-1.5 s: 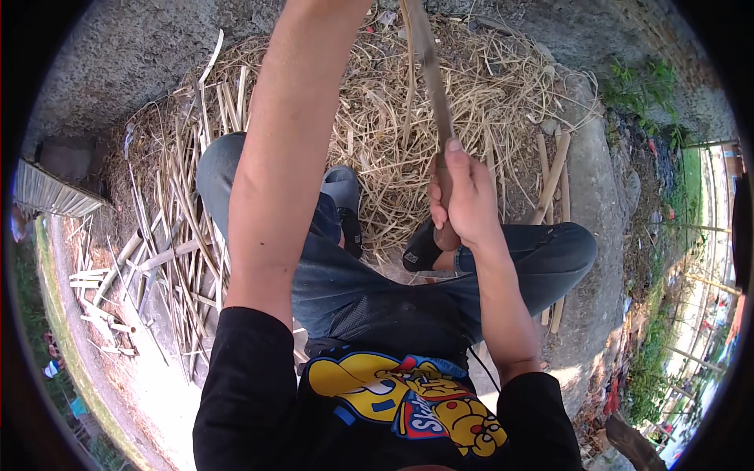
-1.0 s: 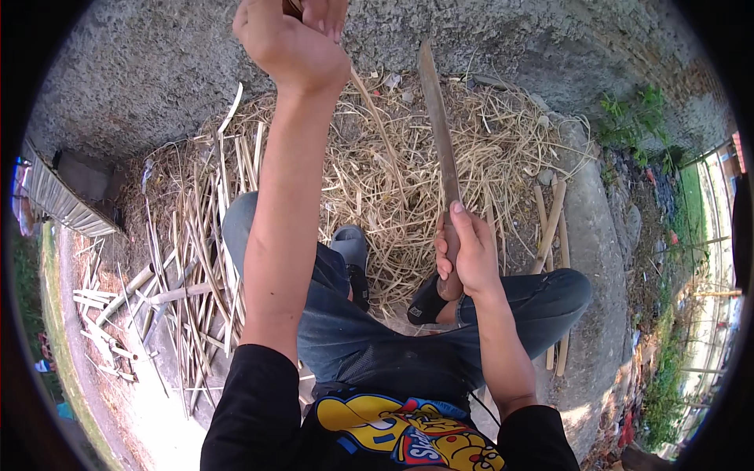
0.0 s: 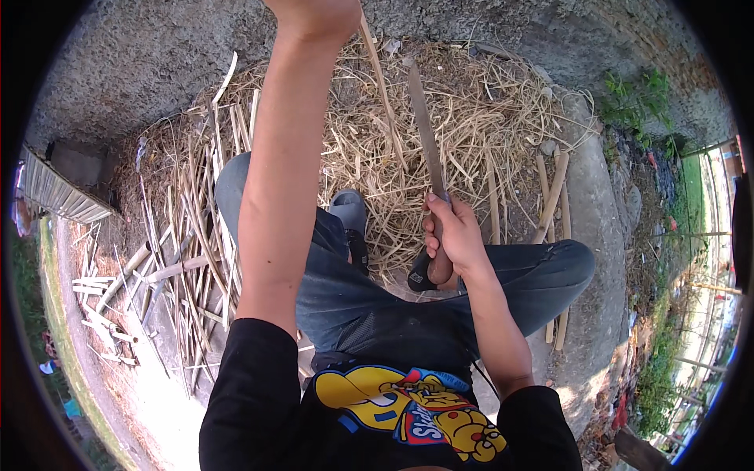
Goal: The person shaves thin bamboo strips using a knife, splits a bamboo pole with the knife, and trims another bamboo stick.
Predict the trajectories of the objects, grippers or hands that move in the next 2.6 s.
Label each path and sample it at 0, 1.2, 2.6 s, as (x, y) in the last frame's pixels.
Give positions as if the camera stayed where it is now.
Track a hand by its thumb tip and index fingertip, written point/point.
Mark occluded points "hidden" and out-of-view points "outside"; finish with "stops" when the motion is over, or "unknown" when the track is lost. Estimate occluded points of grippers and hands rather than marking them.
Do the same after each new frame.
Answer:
machete with wooden handle: (434, 167) (436, 180) (441, 189)
long bamboo strip: (372, 53) (347, 36) (340, 44)
right hand: (429, 196)/(426, 206) (433, 200)/(428, 211) (442, 204)/(434, 218)

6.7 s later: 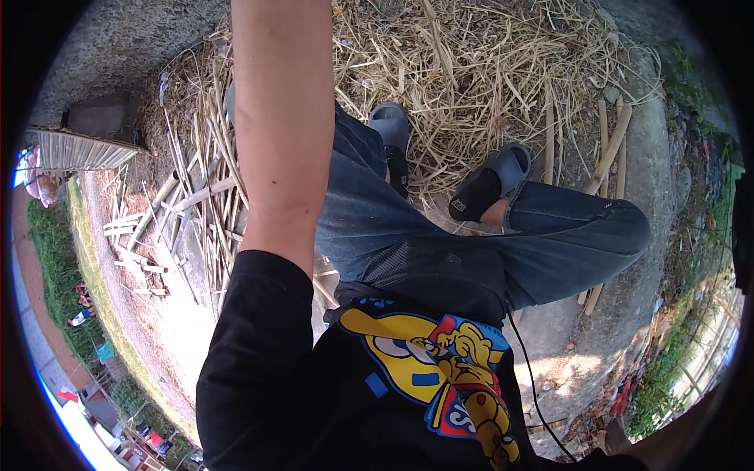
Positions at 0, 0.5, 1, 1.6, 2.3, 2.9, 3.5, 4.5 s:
machete with wooden handle: hidden hidden (653, 54) (483, 17) outside (630, 35) (495, 46) (502, 48)

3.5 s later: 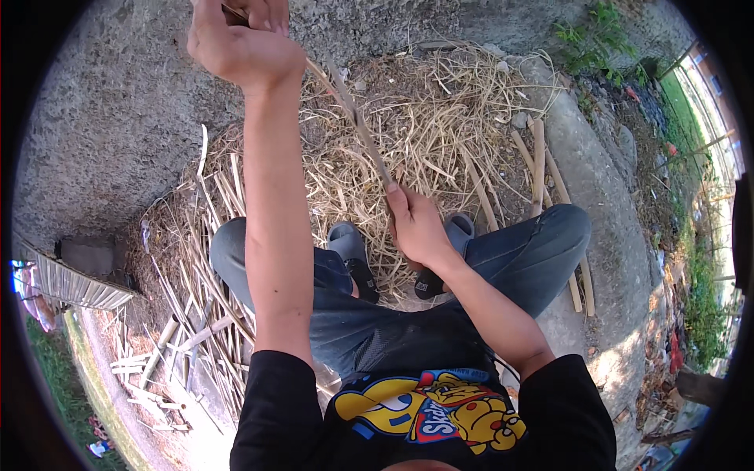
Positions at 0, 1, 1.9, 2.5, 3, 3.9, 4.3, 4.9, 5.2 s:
machete with wooden handle: (377, 161) (382, 160) (376, 156) (448, 102) (412, 139) (469, 77) (455, 72) (524, 68) (419, 173)
long bamboo strip: (318, 73) (335, 73) (333, 79) (339, 90) (343, 98) (310, 86) (302, 87) (304, 76) (335, 68)
left hand: outside/(242, 4) outside outside unknown
right hand: (399, 183)/(395, 208) (397, 171)/(395, 202) (395, 165)/(393, 194) (439, 118)/(409, 159) (415, 159)/(402, 183) (444, 107)/(422, 137) (452, 79)/(419, 121) (519, 82)/(468, 109) (430, 179)/(435, 199)

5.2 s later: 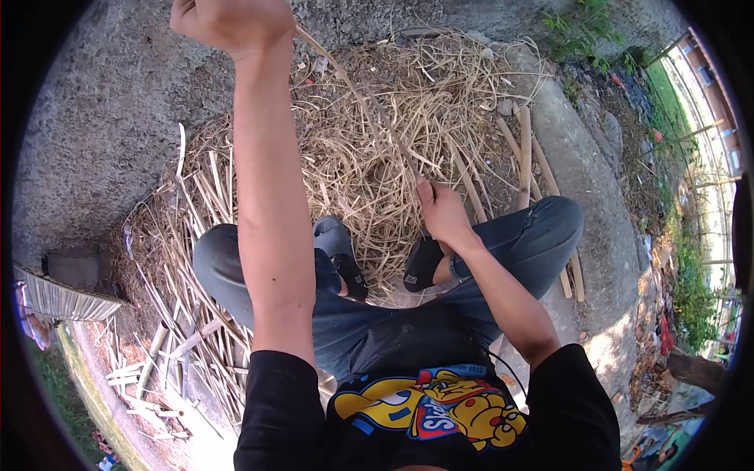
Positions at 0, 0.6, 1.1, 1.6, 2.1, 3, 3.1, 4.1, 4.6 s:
machete with wooden handle: (408, 162) (386, 117) (363, 136) (296, 127) (359, 178) (376, 147) (372, 138) (352, 95) (369, 148)
long bamboo strip: (320, 49) (294, 51) (301, 51) (255, 85) (251, 119) (228, 260) (235, 263) (262, 202) (126, 298)
thin bamboo sliver: hidden hidden hidden hidden hidden (344, 170) (354, 162) (360, 135) (376, 243)
left hand: outside outside/(182, 3) outside (100, 53)/(152, 47) (97, 91)/(148, 83) (112, 445)/(115, 434) (120, 444)/(123, 434) (265, 330)/(265, 330) (136, 306)/(148, 299)
right hand: (419, 168)/(424, 189) (396, 136)/(390, 163) (356, 156)/(357, 179) (311, 159)/(322, 169) (363, 186)/(370, 197) (361, 169)/(364, 182) (355, 168)/(358, 180) (320, 151)/(327, 137) (365, 230)/(362, 206)

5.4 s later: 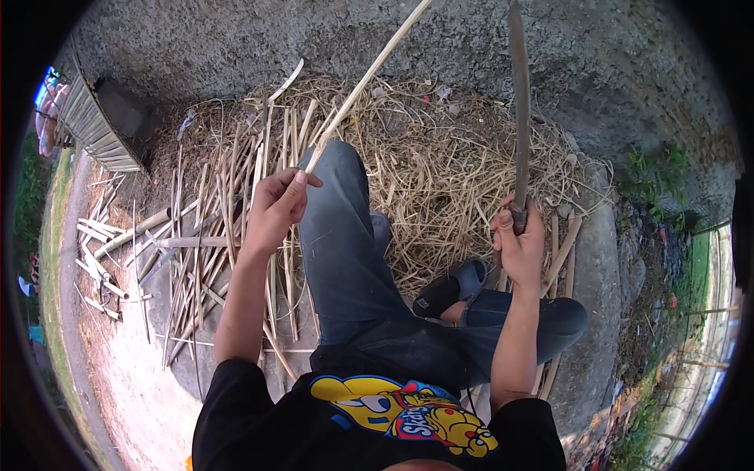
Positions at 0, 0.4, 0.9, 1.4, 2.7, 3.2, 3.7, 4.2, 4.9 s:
machete with wooden handle: (522, 153) (352, 195) (526, 133) (424, 151) (444, 158) (382, 195) (371, 180) (379, 162) (447, 144)
long bamboo strip: (351, 100) (396, 144) (372, 203) (379, 201) (390, 189) (409, 180) (389, 144) (407, 134) (391, 176)
left hand: (302, 169)/(314, 185) (327, 226)/(320, 250) (280, 314)/(273, 327) (291, 286)/(279, 298) (281, 275)/(277, 286) (308, 255)/(301, 268) (318, 225)/(315, 250) (321, 219)/(315, 240) (282, 254)/(271, 265)
right hand: (504, 205)/(501, 206) (385, 230)/(407, 214) (526, 131)/(519, 154) (433, 176)/(446, 194) (465, 171)/(468, 199) (414, 215)/(423, 243) (396, 205)/(402, 237) (400, 188)/(398, 222) (460, 167)/(459, 196)

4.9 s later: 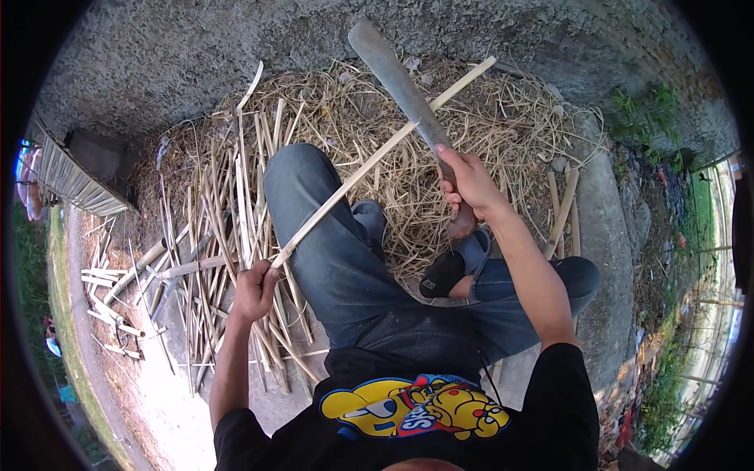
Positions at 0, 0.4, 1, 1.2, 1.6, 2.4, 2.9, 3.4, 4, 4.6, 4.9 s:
machete with wooden handle: (423, 120) (473, 84) (444, 103) (467, 103) (474, 105) (449, 109) (436, 99) (472, 78) (442, 100) (505, 90) (493, 95)
long bamboo strip: (371, 162) (378, 161) (397, 145) (390, 154) (396, 155) (381, 144) (376, 139) (378, 160) (386, 145) (370, 156) (365, 154)
left hand: (274, 265)/(267, 277) (274, 258)/(265, 271) (277, 257)/(268, 270) (272, 256)/(263, 269) (276, 249)/(266, 262) (286, 244)/(279, 266) (293, 233)/(288, 263) (290, 249)/(286, 277) (293, 245)/(288, 264) (251, 249)/(250, 248) (247, 251)/(245, 256)
right hand: (440, 142)/(445, 173) (478, 103)/(475, 130) (468, 121)/(469, 148) (477, 126)/(472, 153) (482, 125)/(478, 151) (447, 139)/(443, 165) (426, 127)/(427, 160) (468, 97)/(464, 124) (445, 125)/(444, 154) (504, 108)/(495, 129) (497, 117)/(489, 141)

